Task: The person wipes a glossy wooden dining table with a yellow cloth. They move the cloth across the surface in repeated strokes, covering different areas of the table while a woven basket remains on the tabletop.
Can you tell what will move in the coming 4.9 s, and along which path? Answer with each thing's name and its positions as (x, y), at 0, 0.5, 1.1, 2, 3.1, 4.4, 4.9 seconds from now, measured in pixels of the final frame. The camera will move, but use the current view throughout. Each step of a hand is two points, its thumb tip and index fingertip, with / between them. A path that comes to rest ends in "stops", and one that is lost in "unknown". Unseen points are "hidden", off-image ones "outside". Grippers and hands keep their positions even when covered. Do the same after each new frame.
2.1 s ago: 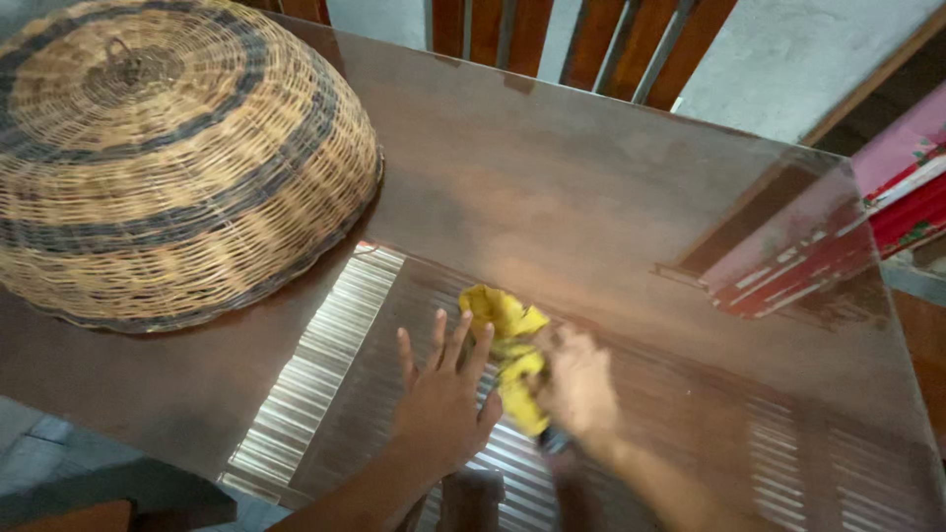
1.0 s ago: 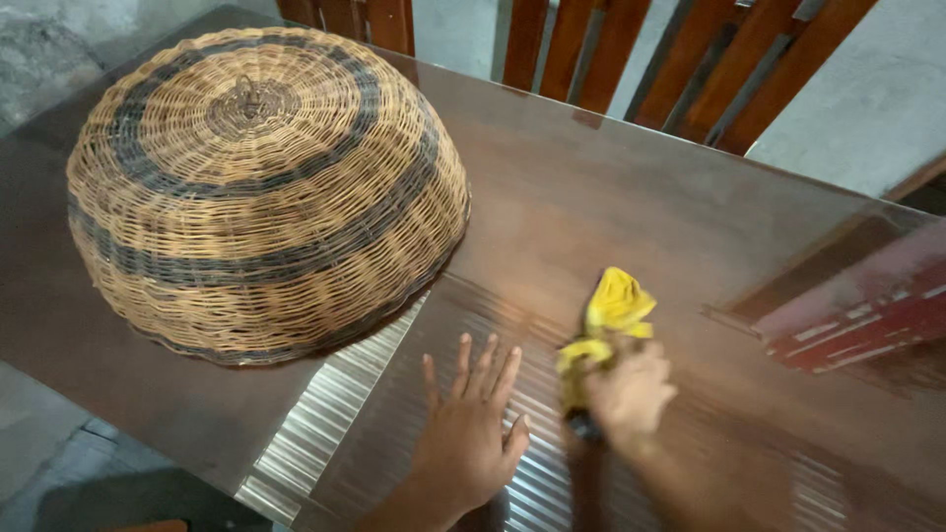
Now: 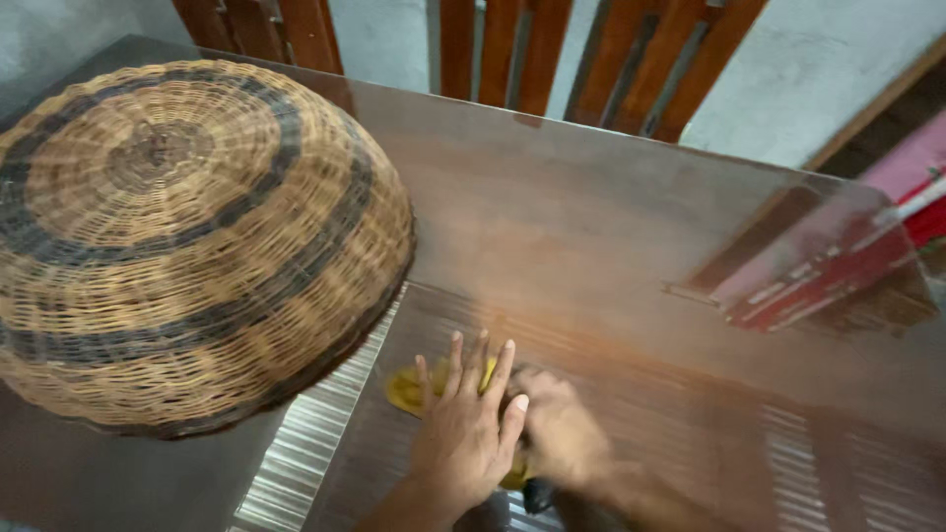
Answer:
yellow cloth: (485, 387) (917, 473) (666, 362) (808, 415) (508, 349) (685, 307) (466, 330)
left hand: (520, 404)/(504, 344) (642, 416)/(630, 353) (650, 415)/(635, 347) (687, 444)/(676, 376) (502, 437)/(484, 375) (512, 446)/(452, 399) (520, 447)/(462, 392)
right hand: (513, 438)/(502, 386) (908, 486)/outside (650, 395)/(668, 361) (821, 439)/(844, 409) (512, 377)/(504, 338) (669, 307)/(688, 291) (488, 352)/(463, 322)

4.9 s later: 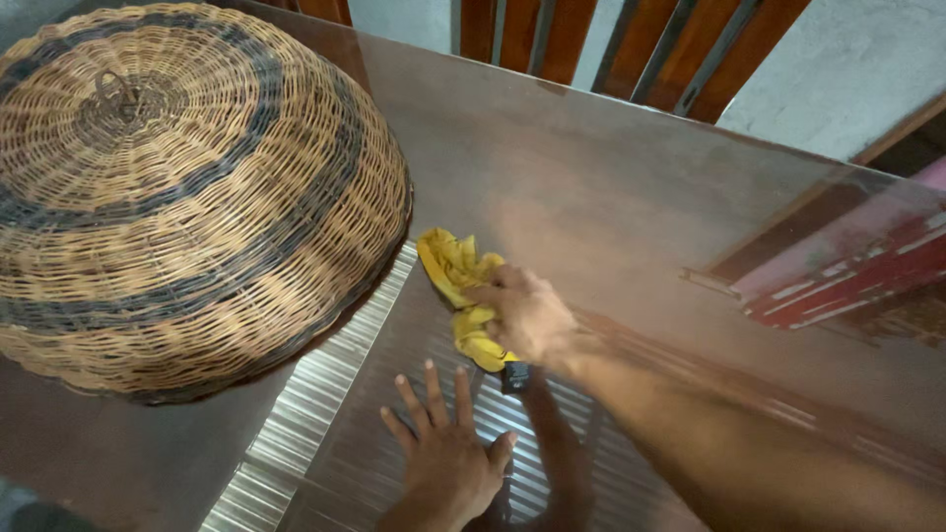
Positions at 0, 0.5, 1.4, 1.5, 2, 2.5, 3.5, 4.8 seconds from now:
yellow cloth: (470, 300) (692, 347) (939, 440) outside outside (892, 360) outside outside
left hand: (513, 427)/(458, 365) (493, 421)/(438, 362) outside/(934, 516) outside/(938, 517) outside/(945, 477) (908, 445)/(879, 371) outside outside
right hand: (491, 326)/(468, 291) (699, 354)/(720, 328) outside outside outside outside outside outside

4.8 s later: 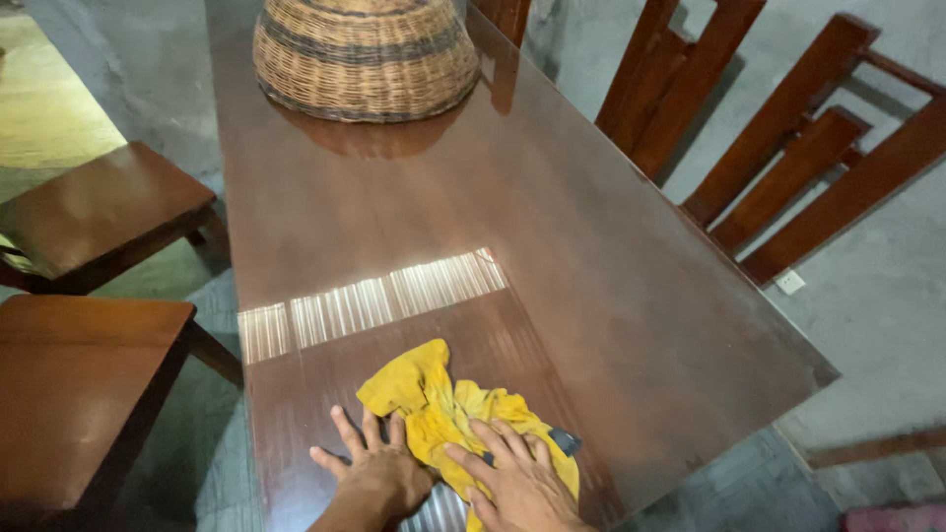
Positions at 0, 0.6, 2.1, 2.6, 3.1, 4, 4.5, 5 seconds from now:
yellow cloth: (461, 421) (640, 381) (695, 305) (459, 371) (586, 314) (441, 343) (638, 287) (527, 324)
left hand: (441, 468)/(395, 415) (465, 464)/(411, 389) (528, 424)/(462, 353) (442, 421)/(403, 373) (452, 409)/(395, 379) (456, 423)/(401, 385) (461, 408)/(406, 368) (502, 390)/(438, 352)
right hand: (474, 497)/(453, 446) (677, 406)/(659, 372) (671, 340)/(685, 312) (484, 436)/(450, 406) (617, 321)/(598, 296) (477, 395)/(438, 374) (661, 312)/(652, 285) (536, 393)/(514, 354)

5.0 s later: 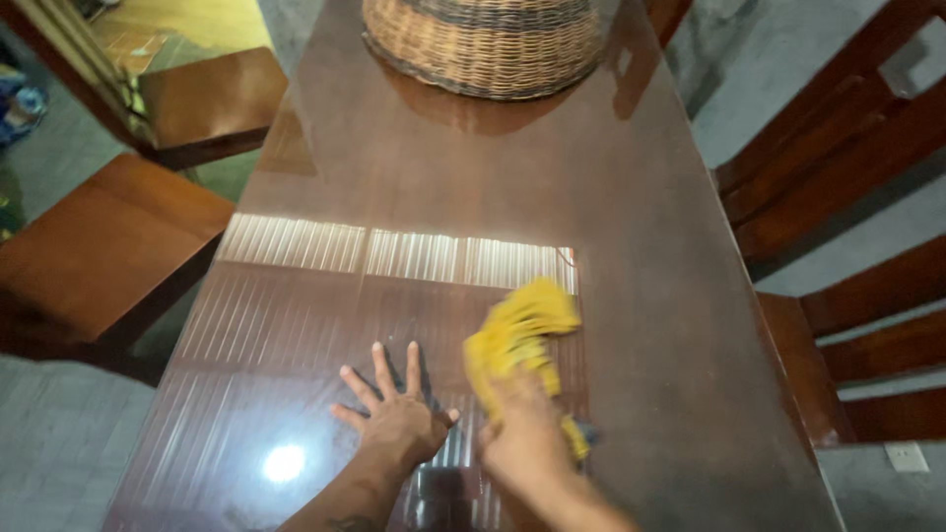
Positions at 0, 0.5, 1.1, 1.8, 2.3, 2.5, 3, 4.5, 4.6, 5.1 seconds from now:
yellow cloth: (520, 352) (648, 399) (651, 369) (583, 330) (602, 332) (667, 325) (695, 429) (655, 395) (706, 406) (606, 368)
left hand: (456, 415)/(409, 346) (435, 368)/(402, 319) (454, 340)/(429, 296) (502, 367)/(482, 314) (516, 384)/(500, 329) (515, 382)/(499, 327) (521, 374)/(504, 314) (508, 398)/(502, 323) (502, 399)/(500, 326) (495, 405)/(495, 339)
right hand: (497, 432)/(494, 378) (650, 433)/(665, 393) (620, 365)/(655, 336) (585, 340)/(597, 316) (602, 352)/(603, 319) (689, 338)/(693, 310) (664, 481)/(707, 430) (651, 448)/(683, 407) (708, 447)/(741, 420) (580, 441)/(602, 394)

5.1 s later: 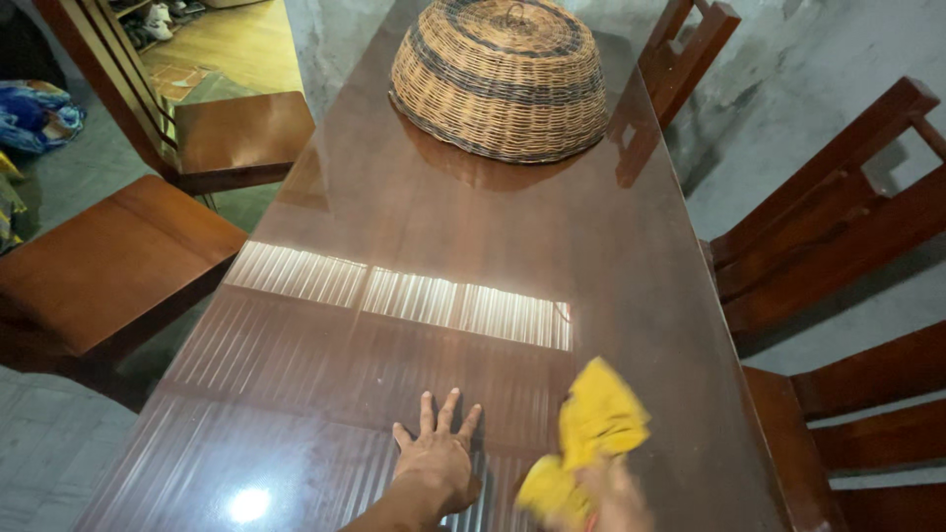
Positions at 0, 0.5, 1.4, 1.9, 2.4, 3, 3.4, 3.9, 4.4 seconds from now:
yellow cloth: (588, 440) (710, 463) (685, 442) (489, 463) (721, 377) (301, 333) (599, 280) (675, 320) (360, 291)
left hand: (468, 480)/(473, 405) (463, 482)/(473, 404) (464, 493)/(473, 407) (356, 410)/(326, 368) (307, 394)/(265, 364) (308, 397)/(264, 366) (306, 398)/(264, 369) (311, 397)/(271, 369) (314, 396)/(277, 367)
right hand: (558, 522)/(583, 468) (702, 483)/(749, 476) (678, 447)/(716, 431) outside/(498, 497) (659, 375)/(696, 376) (337, 390)/(317, 352) (603, 319)/(624, 297) (620, 321)/(647, 313) (361, 339)/(353, 305)

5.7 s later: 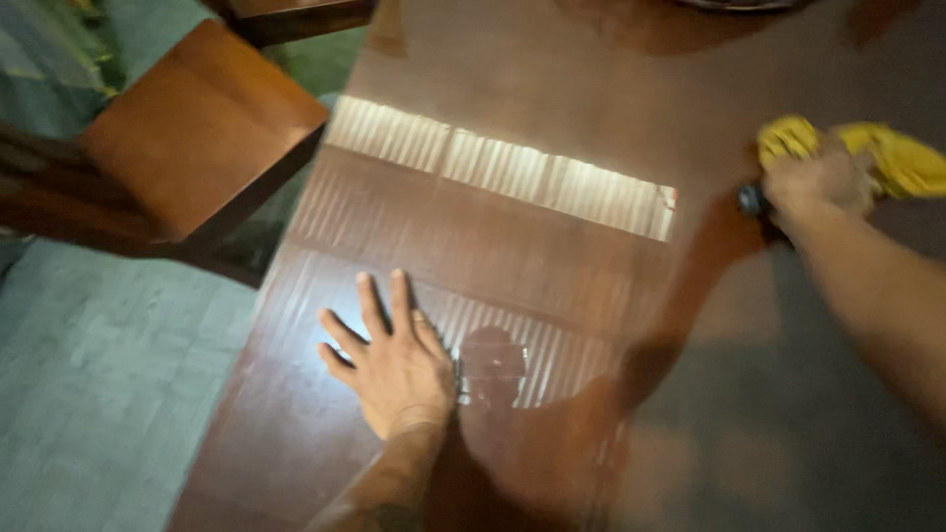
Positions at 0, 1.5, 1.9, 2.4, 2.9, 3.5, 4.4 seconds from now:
yellow cloth: (846, 157) hidden (826, 214) (434, 224) (685, 208) (937, 415) (390, 173)

